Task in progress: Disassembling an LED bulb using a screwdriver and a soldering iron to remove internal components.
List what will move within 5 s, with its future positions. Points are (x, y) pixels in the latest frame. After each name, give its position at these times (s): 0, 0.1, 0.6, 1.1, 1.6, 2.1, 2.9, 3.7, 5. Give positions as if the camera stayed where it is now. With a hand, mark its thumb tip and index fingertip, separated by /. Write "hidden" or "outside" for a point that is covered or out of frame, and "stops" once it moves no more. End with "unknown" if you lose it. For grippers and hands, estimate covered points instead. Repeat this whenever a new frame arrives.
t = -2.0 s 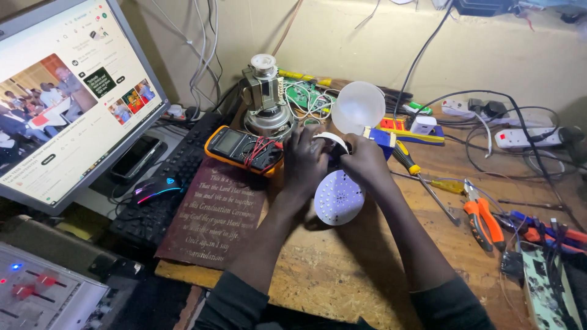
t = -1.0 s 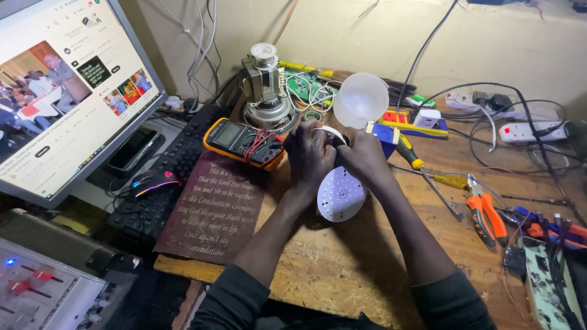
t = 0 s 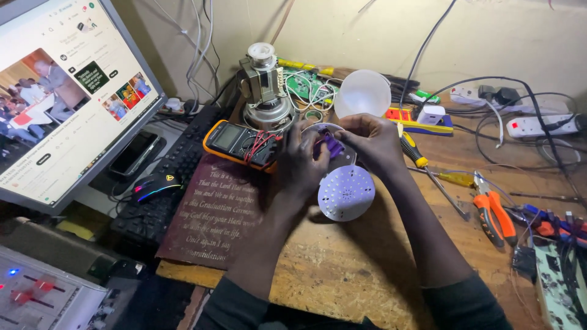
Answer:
open white LED bulb housing with purple batteries and attached LED disc: (338, 156) (338, 156) (347, 154) (366, 162) (385, 175) (388, 176) (390, 180) (391, 180) (362, 177)
blue and grey soldering iron: hidden hidden hidden outside outside outside outside outside (573, 236)
left hand: (322, 145)/(318, 140) (327, 142)/(322, 142) (333, 141)/(328, 146) (360, 149)/(355, 153) (384, 168)/(383, 165) (384, 170)/(389, 165) (390, 172)/(393, 166) (392, 173)/(393, 168) (463, 220)/(480, 220)
right hand: (335, 136)/(337, 122) (337, 131)/(339, 122) (436, 155)/(434, 139) (477, 163)/(476, 149) (421, 169)/(422, 159) (529, 201)/(525, 187) outside outside (581, 226)/(582, 222)

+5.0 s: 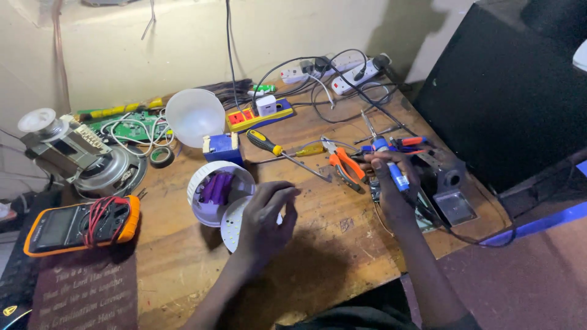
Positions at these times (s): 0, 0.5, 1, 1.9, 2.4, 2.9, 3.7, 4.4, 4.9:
blue and grey soldering iron: (387, 160) (437, 108) (394, 67) (363, 120) (361, 128) (356, 131) (363, 135) (356, 142) (363, 129)
orange-handled pliers: (342, 162) (342, 162) (331, 143) (337, 160) (333, 165) (290, 154) (283, 149) (272, 153) (281, 151)
left hand: (291, 199)/(300, 193) (334, 187)/(336, 171) (360, 165)/(353, 153) (344, 189)/(332, 176) (336, 177)/(321, 181) (295, 175)/(294, 175) (284, 173)/(287, 167) (272, 172)/(266, 177) (282, 177)/(284, 166)
right hand: (373, 157)/(375, 153) (438, 104)/(426, 111) (375, 65)/(370, 74) (348, 127)/(353, 120) (346, 130)/(349, 126) (355, 130)/(350, 129) (367, 132)/(356, 123) (344, 149)/(346, 145) (370, 116)/(364, 124)

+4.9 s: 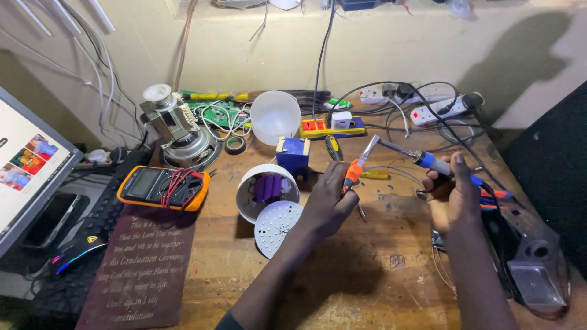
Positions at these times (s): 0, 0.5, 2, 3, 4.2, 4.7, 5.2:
blue and grey soldering iron: (440, 166) (437, 164) (415, 175) (421, 170) (427, 171) (418, 178) (414, 170)
orange-handled pliers: (357, 169) (351, 165) (336, 164) (342, 164) (341, 166) (336, 166) (334, 162)
left hand: (351, 193)/(355, 184) (349, 187)/(361, 179) (330, 189)/(330, 182) (332, 189)/(338, 180) (336, 188)/(350, 169) (329, 188)/(326, 186) (320, 187)/(327, 179)
right hand: (458, 155)/(447, 161) (451, 160)/(448, 161) (405, 179)/(415, 180) (435, 159)/(425, 172) (436, 172)/(450, 175) (416, 182)/(437, 185) (423, 168)/(434, 179)

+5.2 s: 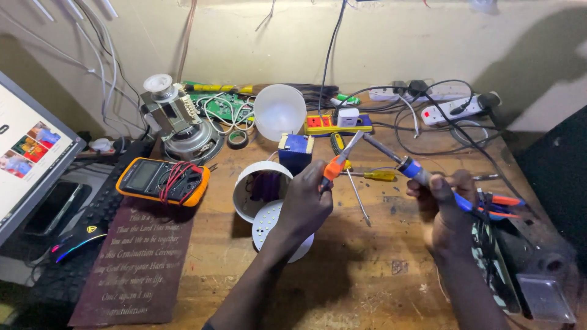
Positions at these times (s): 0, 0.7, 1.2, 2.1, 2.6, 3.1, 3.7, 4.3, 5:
blue and grey soldering iron: (423, 177) (426, 178) (424, 175) (426, 176) (420, 181) (432, 172) (414, 181) (433, 175) (445, 174)
orange-handled pliers: (338, 164) (345, 165) (341, 162) (347, 160) (337, 157) (346, 160) (333, 159) (345, 161) (356, 168)
left hand: (322, 190)/(328, 183) (327, 193)/(330, 184) (321, 186)/(333, 170) (327, 179)/(334, 169) (320, 180)/(319, 174) (326, 185)/(331, 174) (317, 178)/(325, 181) (322, 183)/(333, 168) (340, 198)/(362, 177)
right hand: (433, 176)/(444, 187) (442, 173)/(435, 180) (441, 172)/(437, 178) (437, 165)/(421, 177) (413, 194)/(438, 203) (440, 171)/(447, 178) (411, 195)/(435, 211) (447, 166)/(438, 182) (467, 166)/(453, 179)

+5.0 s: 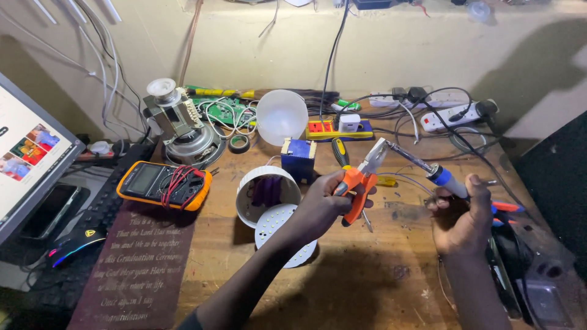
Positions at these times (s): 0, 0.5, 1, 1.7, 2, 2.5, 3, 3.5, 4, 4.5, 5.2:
blue and grey soldering iron: (450, 183) (432, 190) (448, 183) (466, 191) (482, 194) (480, 190) (474, 191) (461, 190) (443, 190) (443, 190) (434, 193)
orange-handled pliers: (362, 177) (346, 173) (352, 175) (371, 180) (387, 179) (377, 167) (391, 157) (377, 161) stops
left hand: (346, 206)/(368, 185) (334, 197)/(338, 190) (335, 198)/(334, 190) (352, 196)/(352, 182) (372, 199)/(380, 188) (367, 188)/(370, 180) (382, 168)/(380, 149) (393, 181)/(397, 157) (349, 172)/(371, 162) (347, 167)/(374, 158) (374, 182)/(382, 170)
right hand: (472, 176)/(457, 188) (432, 198)/(457, 202) (466, 176)/(469, 189) (491, 188)/(494, 193) (512, 186)/(494, 202) (502, 191)/(493, 203) (490, 186)/(484, 203) (478, 184)/(471, 200) (462, 182)/(460, 194) (462, 182)/(458, 194) (453, 186)/(451, 196)

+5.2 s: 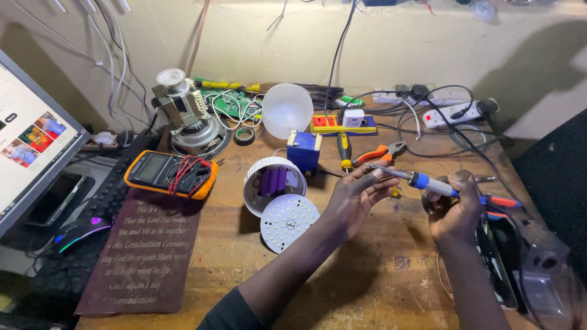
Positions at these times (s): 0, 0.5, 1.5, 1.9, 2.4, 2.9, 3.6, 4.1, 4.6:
blue and grey soldering iron: (437, 186) (440, 187) (443, 187) (443, 190) (446, 189) (443, 191) (477, 185) outside (570, 233)
left hand: (380, 174)/(387, 162) (381, 182)/(393, 170) (361, 170)/(370, 161) (368, 167)/(363, 151) (367, 165)/(353, 149) (370, 168)/(354, 151) (370, 187)/(374, 172) (460, 219)/(456, 220) (477, 220)/(464, 237)
right hand: (454, 179)/(453, 189) (457, 179)/(458, 189) (461, 180)/(465, 191) (460, 184)/(461, 192) (465, 183)/(464, 189) (461, 184)/(461, 194) (500, 179)/(489, 186) outside (518, 250)/(562, 232)

